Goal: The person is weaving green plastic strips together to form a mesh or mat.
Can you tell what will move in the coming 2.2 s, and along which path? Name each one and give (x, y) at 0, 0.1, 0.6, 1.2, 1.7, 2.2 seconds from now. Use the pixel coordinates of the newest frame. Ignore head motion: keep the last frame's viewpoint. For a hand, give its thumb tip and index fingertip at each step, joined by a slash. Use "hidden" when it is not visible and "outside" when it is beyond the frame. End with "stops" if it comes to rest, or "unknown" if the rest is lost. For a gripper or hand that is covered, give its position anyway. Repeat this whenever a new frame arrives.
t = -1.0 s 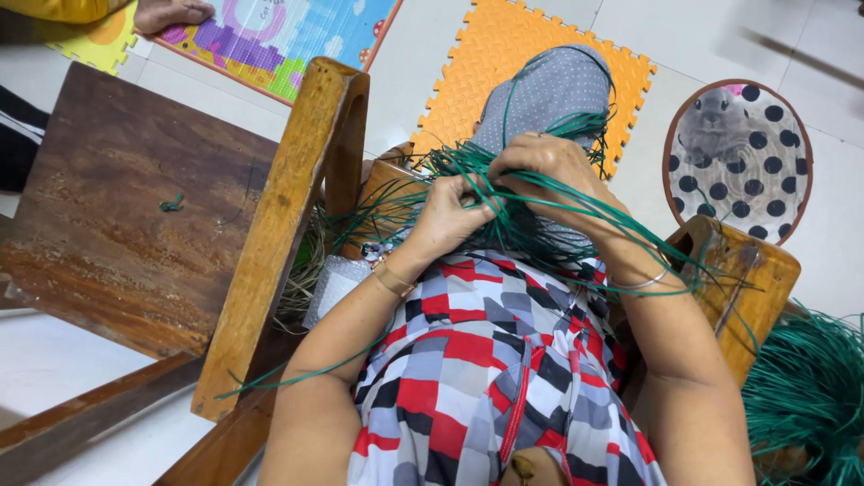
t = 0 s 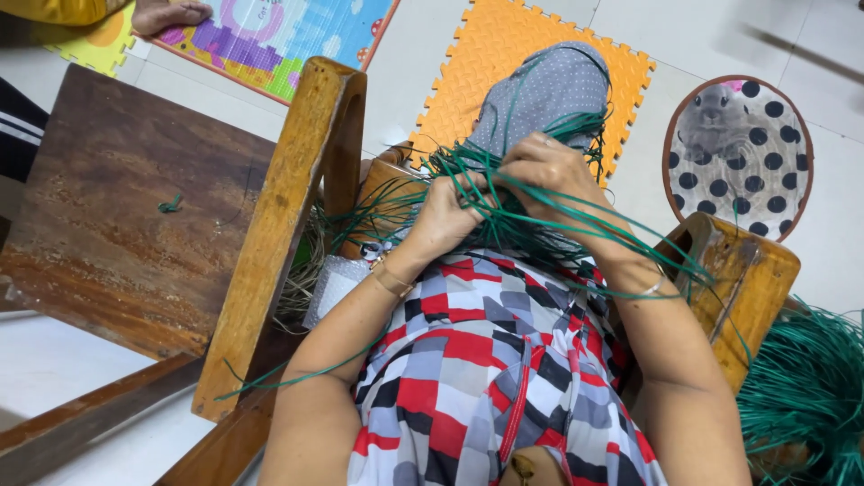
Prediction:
left hand: (506, 200)/(503, 191) (504, 196)/(501, 191) (493, 193)/(491, 199) (502, 195)/(498, 190) (502, 204)/(492, 202) (504, 210)/(474, 212)
right hand: (499, 181)/(501, 184) (493, 175)/(494, 179) (501, 193)/(503, 191) (502, 178)/(509, 180) (518, 194)/(518, 183) (532, 193)/(531, 193)

